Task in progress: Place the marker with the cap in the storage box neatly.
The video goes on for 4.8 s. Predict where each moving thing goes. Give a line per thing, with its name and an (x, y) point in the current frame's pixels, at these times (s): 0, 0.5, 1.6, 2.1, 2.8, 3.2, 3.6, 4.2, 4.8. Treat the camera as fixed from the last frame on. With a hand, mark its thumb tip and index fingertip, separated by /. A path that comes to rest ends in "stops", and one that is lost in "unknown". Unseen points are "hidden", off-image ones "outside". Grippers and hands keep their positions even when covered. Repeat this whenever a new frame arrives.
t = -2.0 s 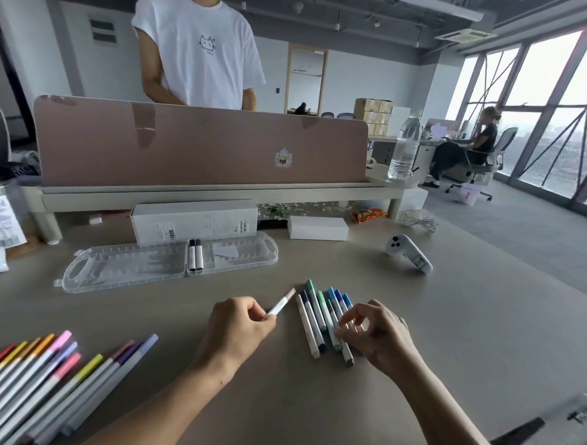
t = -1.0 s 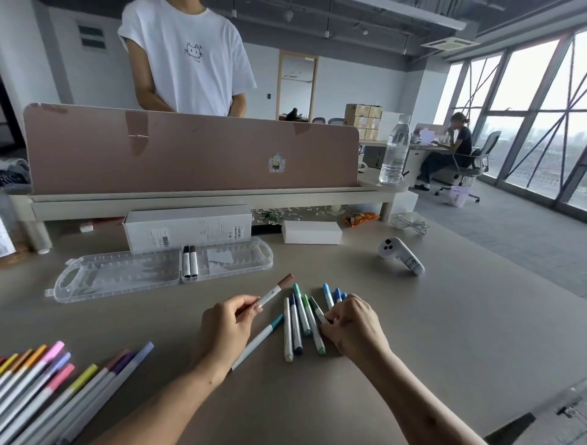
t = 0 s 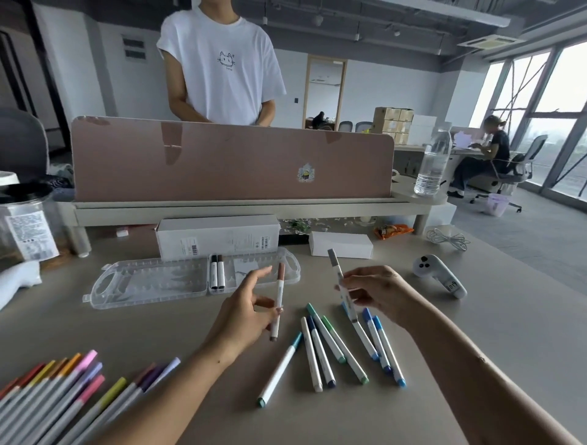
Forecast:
brown-capped marker: (278, 301) (224, 266) (227, 270) stops
gray-capped marker: (342, 285) (266, 264) (256, 261) (238, 264) (234, 268) stops
left hand: (280, 310)/(274, 271) (231, 272)/(229, 252) (230, 271)/(232, 261) (229, 277)/(228, 259) (221, 273)/(220, 258) (222, 273)/(220, 258) (203, 261)/(210, 247) (265, 303)/(258, 296) (290, 347)/(285, 331)
right hand: (341, 286)/(338, 285) (265, 265)/(268, 257) (254, 263)/(258, 256) (235, 263)/(239, 257) (229, 267)/(239, 261) (229, 270)/(233, 260) (230, 271)/(233, 260) (278, 281)/(277, 263) (336, 343)/(338, 335)

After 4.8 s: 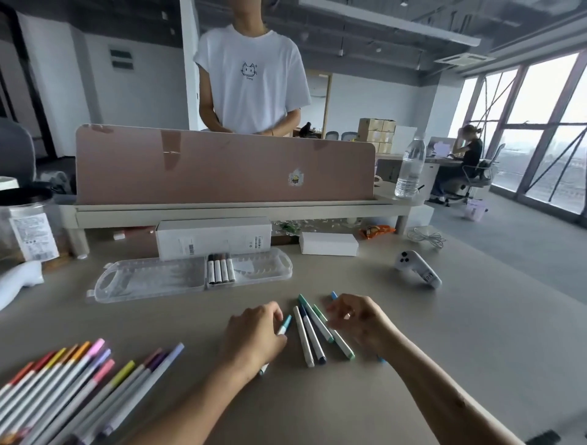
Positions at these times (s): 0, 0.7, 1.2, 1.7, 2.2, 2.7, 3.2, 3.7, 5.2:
white-capped marker: (304, 337) (292, 333) (292, 315) (274, 292) (263, 290) (231, 268) (234, 264) stops
navy-capped marker: (313, 334) (313, 334) (313, 334) (311, 332) (300, 289) (277, 266) (261, 261) (262, 261) (243, 268)
left hand: (286, 331)/(280, 317) (308, 333)/(293, 325) (288, 324)/(284, 329) (271, 302)/(265, 300) (262, 295)/(262, 281) (234, 273)/(234, 255) (249, 266)/(241, 252) (248, 265)/(242, 255) (221, 255)/(221, 247)
right hand: (327, 327)/(328, 318) (367, 332)/(364, 325) (343, 328)/(346, 324) (297, 326)/(312, 317) (306, 297)/(305, 301) (269, 262)/(276, 258) (251, 256)/(261, 254) (253, 254)/(260, 254) (231, 258)/(245, 261)

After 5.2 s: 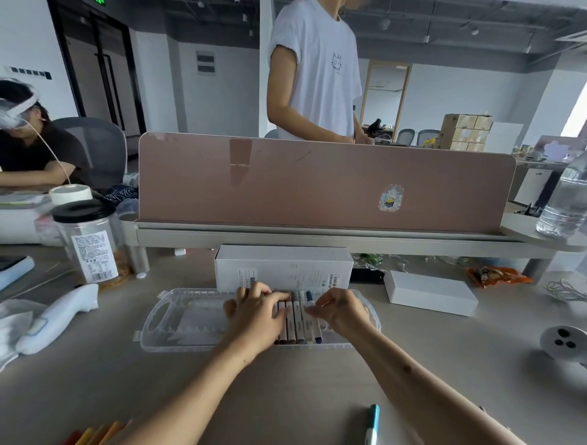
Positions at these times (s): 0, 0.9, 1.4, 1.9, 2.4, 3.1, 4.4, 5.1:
bright-blue-capped marker: outside outside outside outside outside outside outside (518, 424)
left hand: (288, 301)/(288, 287) (287, 330)/(293, 316) (389, 428)/(387, 402) (494, 438)/(480, 435) (495, 437)/(468, 420) (476, 434)/(456, 416) outside outside
right hand: (300, 305)/(317, 309) (330, 320)/(314, 299) (472, 398)/(466, 388) outside outside outside outside outside

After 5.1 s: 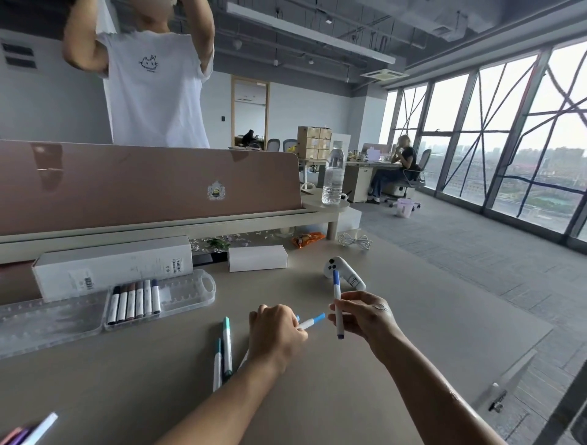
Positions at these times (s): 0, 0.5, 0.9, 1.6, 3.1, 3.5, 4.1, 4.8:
royal-blue-capped marker: (338, 304) (267, 274) (182, 282) (163, 293) stops
bright-blue-capped marker: (257, 299) (216, 282) (120, 269) (117, 285) (168, 292) stops
light-blue-capped marker: (310, 323) (310, 323) (310, 323) (310, 323) (310, 323) (310, 323) (281, 342) (279, 332)
teal-capped marker: (217, 365) (217, 365) (217, 365) (217, 365) (217, 365) (217, 365) (217, 365) (203, 373)
left hand: (297, 325)/(294, 326) (225, 289)/(221, 277) (129, 284)/(131, 270) (131, 289)/(134, 270) (170, 293)/(173, 277) (208, 285)/(208, 275) (235, 350)/(219, 332) (216, 346)/(210, 334)
right hand: (335, 305)/(336, 300) (264, 274)/(267, 269) (184, 288)/(183, 276) (156, 296)/(158, 285) (200, 286)/(197, 281) (240, 282)/(242, 279) (270, 341)/(286, 316) (286, 342)/(285, 336)

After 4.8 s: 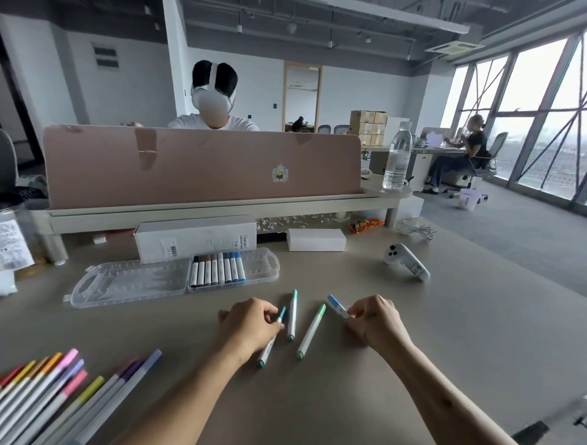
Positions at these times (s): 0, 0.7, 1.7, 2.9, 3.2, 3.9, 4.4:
light-blue-capped marker: (341, 310) (315, 277) (245, 258) (238, 259) stops
teal-capped marker: (271, 338) (266, 281) (222, 262) (233, 259) (231, 258) (232, 257) (246, 258)
left hand: (284, 315)/(277, 304) (263, 283)/(260, 287) (223, 257)/(227, 244) (239, 260)/(239, 245) (235, 260)/(236, 242) (239, 257)/(235, 241) (262, 262)/(255, 250)
right hand: (348, 320)/(347, 314) (313, 283)/(314, 280) (240, 256)/(250, 257) (243, 265)/(243, 257) (239, 268)/(242, 252) (240, 269)/(240, 255) (277, 251)/(275, 247)

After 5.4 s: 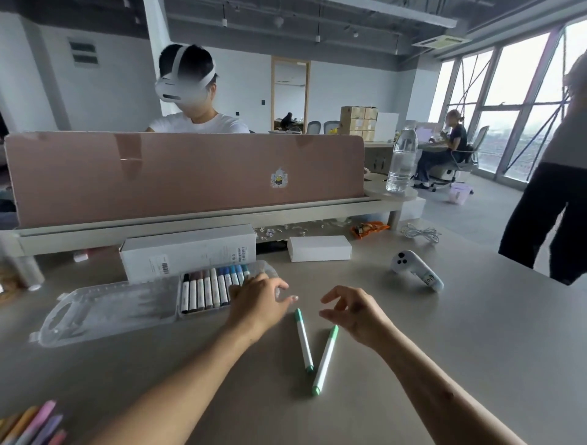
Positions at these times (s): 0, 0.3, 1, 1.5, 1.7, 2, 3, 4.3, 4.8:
mint-green-capped marker: (304, 339) (304, 338) (288, 312) (248, 277) (249, 273) (252, 275) (257, 283) (266, 278) hidden
light-green-capped marker: (326, 360) (325, 359) (324, 324) (293, 288) (282, 281) (276, 277) (267, 275) (271, 275) hidden
left hand: (295, 293)/(285, 283) (315, 329)/(295, 320) (283, 319)/(280, 319) (250, 276)/(245, 250) (261, 271)/(253, 252) (262, 273)/(254, 253) (263, 282)/(254, 265) (223, 298)/(199, 276) (194, 291)/(179, 263)
right hand: (319, 311)/(323, 303) (325, 334)/(338, 327) (332, 336)/(329, 331) (286, 282)/(285, 273) (276, 280)/(276, 266) (272, 274)/(273, 261) (262, 272)/(264, 260) (270, 276)/(268, 263) (246, 269)/(243, 241)

